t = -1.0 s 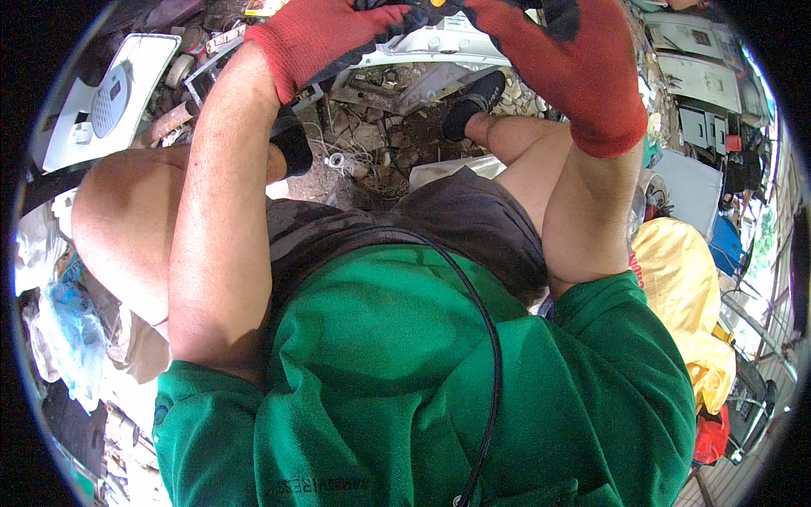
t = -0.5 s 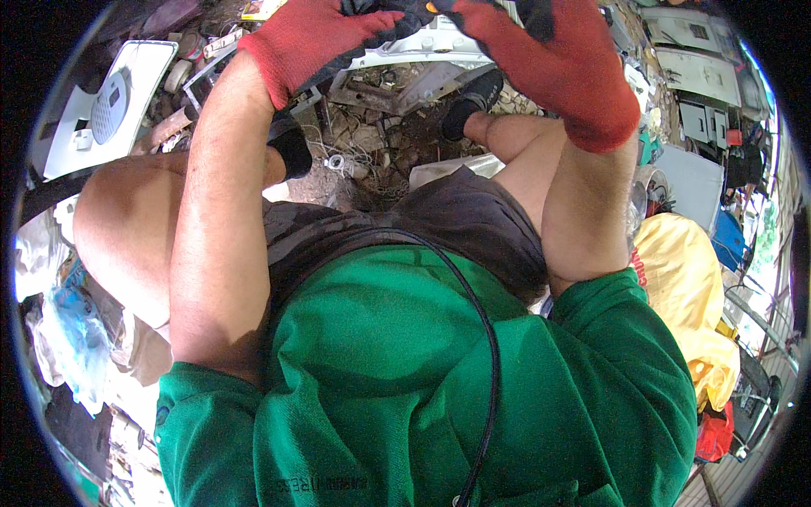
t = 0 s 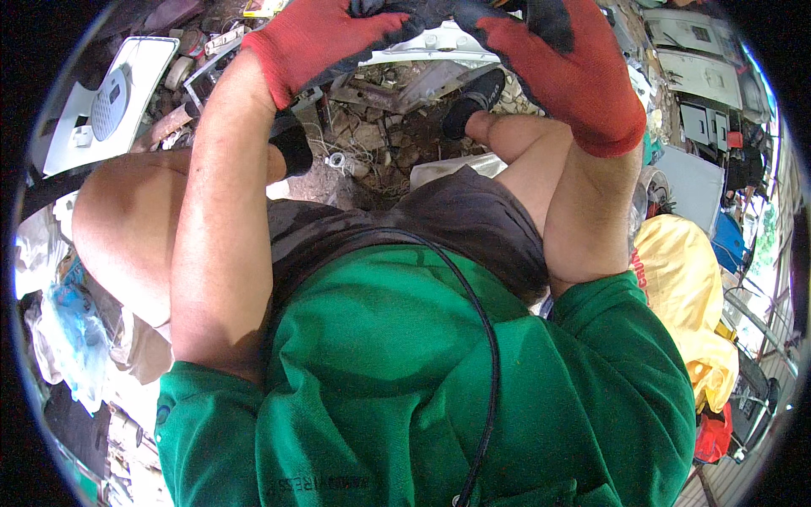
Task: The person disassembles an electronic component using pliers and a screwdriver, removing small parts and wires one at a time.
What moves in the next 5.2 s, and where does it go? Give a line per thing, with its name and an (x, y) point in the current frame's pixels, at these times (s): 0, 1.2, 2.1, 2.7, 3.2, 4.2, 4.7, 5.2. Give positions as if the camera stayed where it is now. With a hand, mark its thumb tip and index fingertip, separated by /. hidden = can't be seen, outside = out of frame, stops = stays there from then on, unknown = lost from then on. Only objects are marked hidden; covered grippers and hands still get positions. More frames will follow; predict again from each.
left hand: (407, 25)/(436, 4) (425, 93)/(405, 60) (440, 99)/(403, 71) (446, 98)/(404, 69) (446, 98)/(403, 67) (446, 96)/(408, 70) (447, 98)/(411, 68) (406, 74)/(400, 68)
right hand: (488, 15)/outside (505, 33)/outside (527, 40)/outside (520, 17)/outside (504, 25)/outside (506, 10)/outside (509, 17)/outside (515, 33)/outside

